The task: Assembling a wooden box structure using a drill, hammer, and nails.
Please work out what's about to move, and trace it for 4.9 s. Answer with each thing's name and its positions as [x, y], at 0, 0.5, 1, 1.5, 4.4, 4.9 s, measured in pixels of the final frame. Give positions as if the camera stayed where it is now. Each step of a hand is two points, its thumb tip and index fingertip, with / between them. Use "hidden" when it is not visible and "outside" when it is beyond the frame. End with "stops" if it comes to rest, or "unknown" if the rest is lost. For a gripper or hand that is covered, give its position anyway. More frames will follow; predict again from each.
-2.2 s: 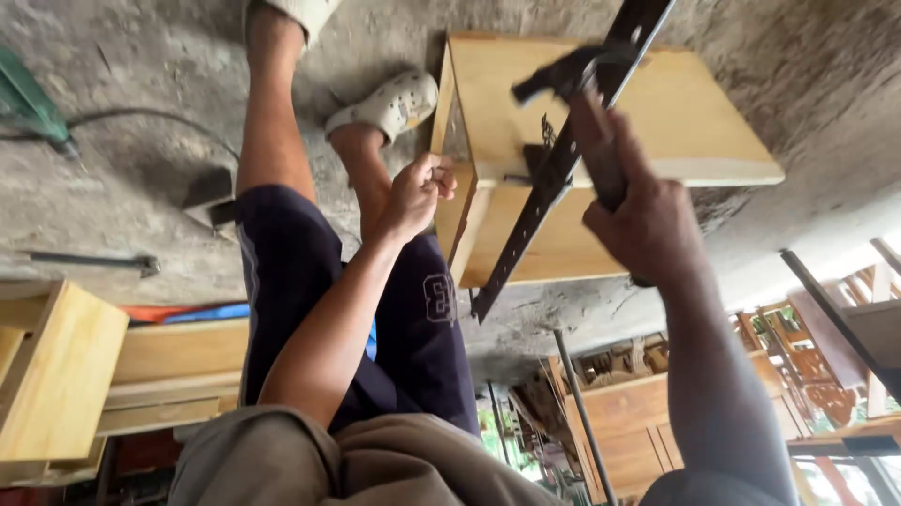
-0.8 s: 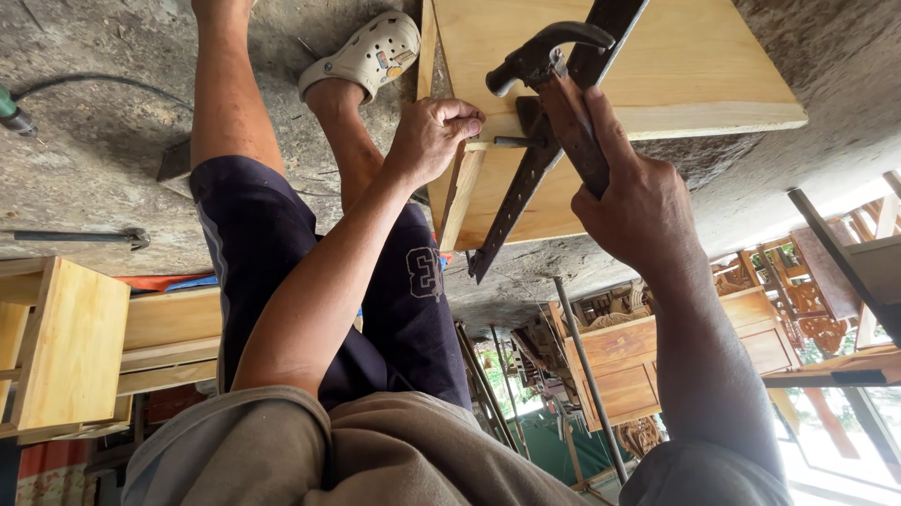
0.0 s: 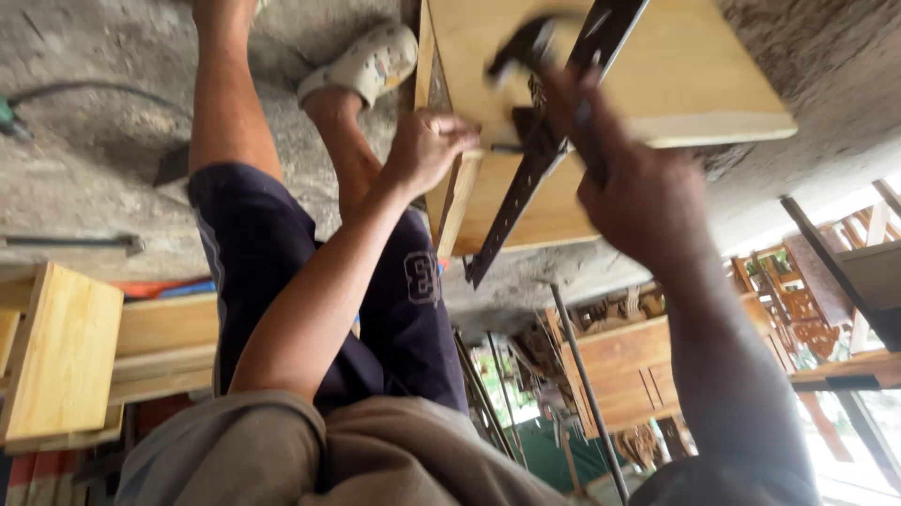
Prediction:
claw hammer with wooden handle: [560, 93] [649, 61] [510, 137] [592, 33] [498, 219] [76, 317]
long metal bar clamp: [538, 152] [538, 152] [538, 152] [538, 152] [519, 239] [439, 375]
left hand: [476, 129]/[477, 123] [470, 185]/[458, 171] [464, 178]/[456, 162] [458, 175]/[452, 159] [514, 277]/[531, 244] [240, 393]/[301, 306]
right hand: [597, 195]/[587, 99] [622, 114]/outside [560, 181]/[541, 89] [568, 141]/[573, 50] unknown

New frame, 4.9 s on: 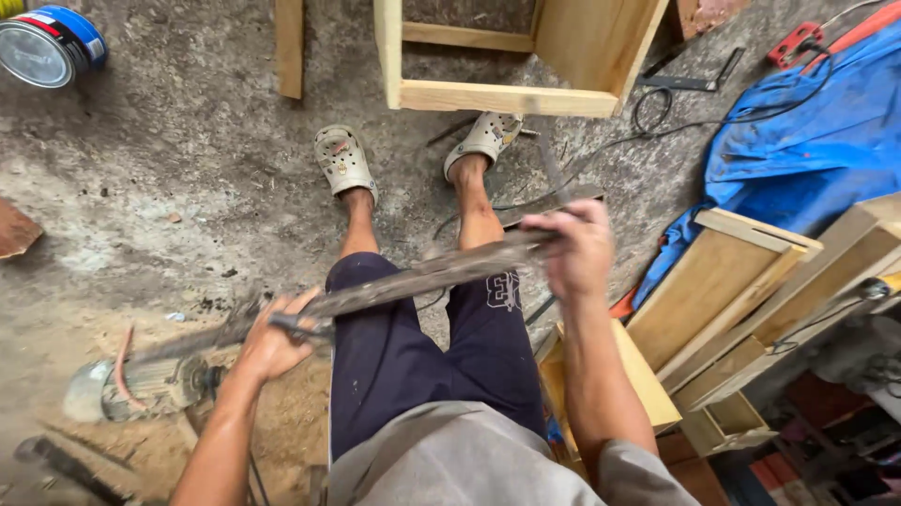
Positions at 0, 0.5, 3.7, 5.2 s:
claw hammer with wooden handle: [293, 332] [159, 320] [168, 43] [168, 43]
long metal bar clamp: [380, 291] [133, 236] outside outside
wooden box frame with two side panels and cross rails: [514, 42] [514, 42] outside outside
left hand: [311, 343]/[317, 290] [170, 315]/[157, 284] outside outside
right hand: [560, 216]/[570, 205] [228, 87]/[247, 56] [598, 4]/outside [582, 36]/[596, 8]

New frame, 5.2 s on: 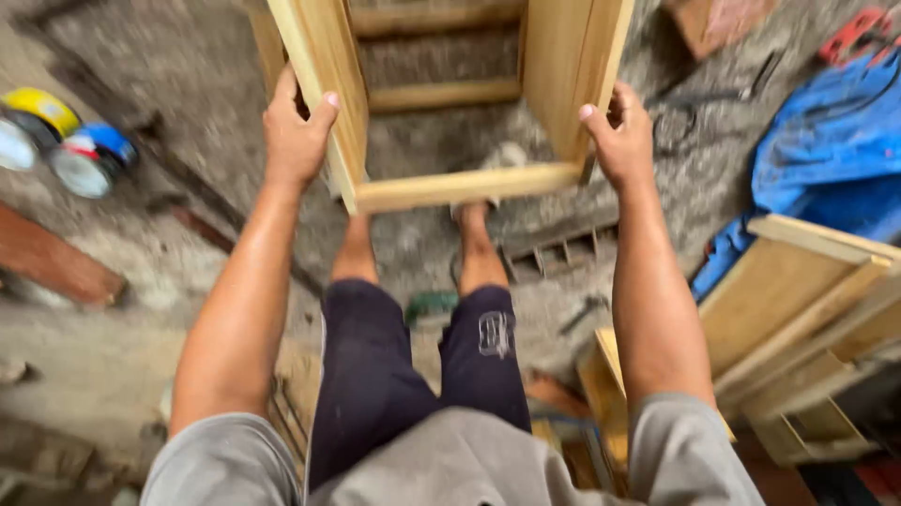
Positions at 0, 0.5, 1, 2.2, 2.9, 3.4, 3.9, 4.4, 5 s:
wooden box frame with two side panels and cross rails: [450, 70] [456, 75] [448, 164] [463, 119] [450, 114] [459, 88] [437, 39] [428, 41] [402, 70]
short narrow wooden plank: [268, 49] [268, 49] [268, 49] [268, 49] [268, 49] [268, 49] [268, 49] [268, 49] [167, 130]
left hand: [336, 98]/[306, 55] [348, 149]/[329, 119] [295, 159]/[288, 161] [350, 145]/[340, 129] [300, 63]/[296, 69] [290, 41]/[275, 18] [350, 159]/[313, 122] [342, 151]/[314, 108] [289, 151]/[258, 130]
right hand: [586, 118]/[600, 89] [589, 129]/[599, 116] [636, 147]/[655, 146] [561, 125]/[587, 102] [595, 74]/[623, 48] [596, 38]/outside [554, 143]/[573, 89] [537, 146]/[561, 101] [571, 161]/[596, 143]

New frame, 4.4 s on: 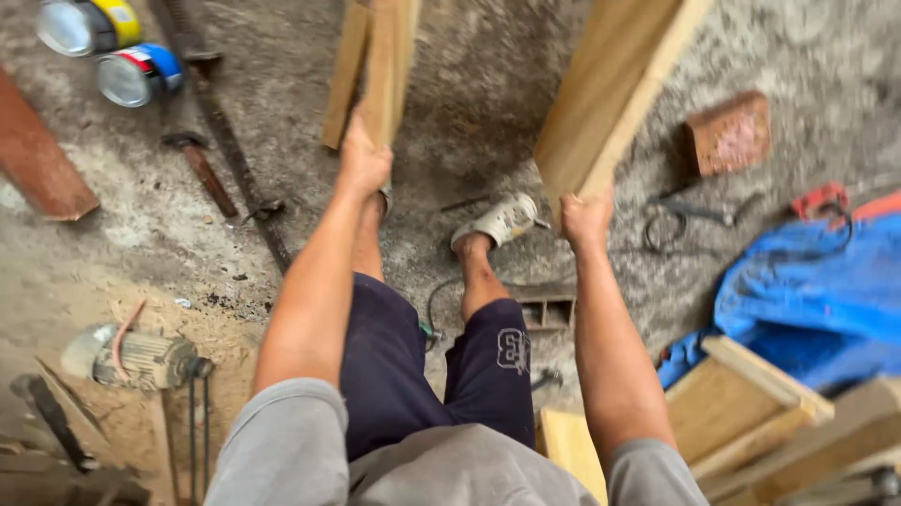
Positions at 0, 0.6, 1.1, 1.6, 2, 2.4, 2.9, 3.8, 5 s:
wooden box frame with two side panels and cross rails: [507, 70] [484, 89] [485, 146] [534, 168] stops
short narrow wooden plank: [345, 77] [317, 80] [289, 141] [487, 222] [495, 197] [504, 202] [498, 216] [490, 195] [558, 205]
left hand: [382, 146]/[367, 98] [317, 132]/[290, 102] [303, 180]/[278, 147] [454, 216]/[464, 188] [447, 196]/[466, 176] [437, 200]/[463, 182] [438, 201]/[454, 190] [483, 185]/[473, 159] [495, 245]/[509, 196]
right hand: [568, 189]/[600, 155] [605, 210]/[630, 199] [604, 212]/[627, 204] [686, 274]/[653, 236] [579, 236]/[595, 216] [583, 227]/[591, 206] [615, 241]/[600, 216] [508, 292]/[515, 255] [551, 256]/[560, 235]

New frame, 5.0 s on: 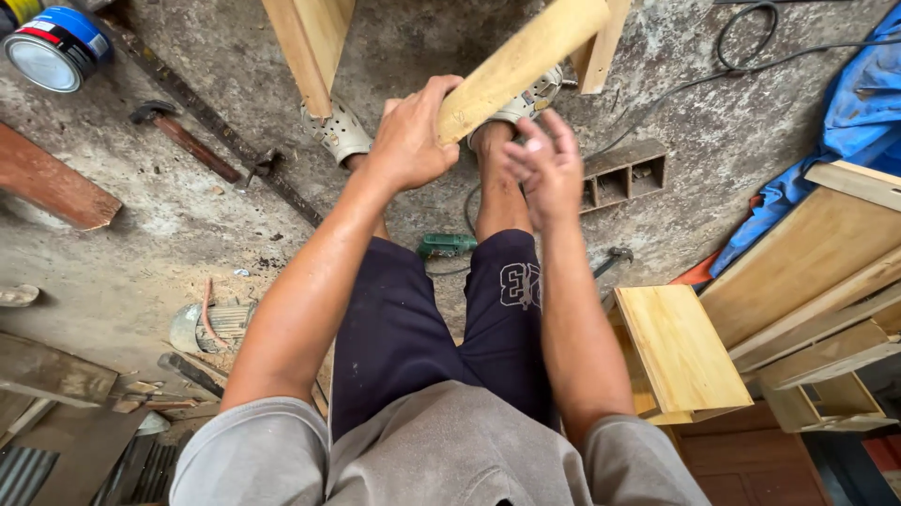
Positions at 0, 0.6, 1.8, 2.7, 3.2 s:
short narrow wooden plank: [518, 67] [498, 144] [435, 85] stops
left hand: [450, 144]/[451, 73] [416, 180]/[460, 120] [454, 80]/[495, 43] [443, 91]/[485, 59] [439, 89]/[486, 50]
right hand: [529, 141]/[546, 110] [617, 135]/[583, 112] [558, 69]/[592, 18] [551, 80]/[596, 17] [546, 65]/[601, 6]

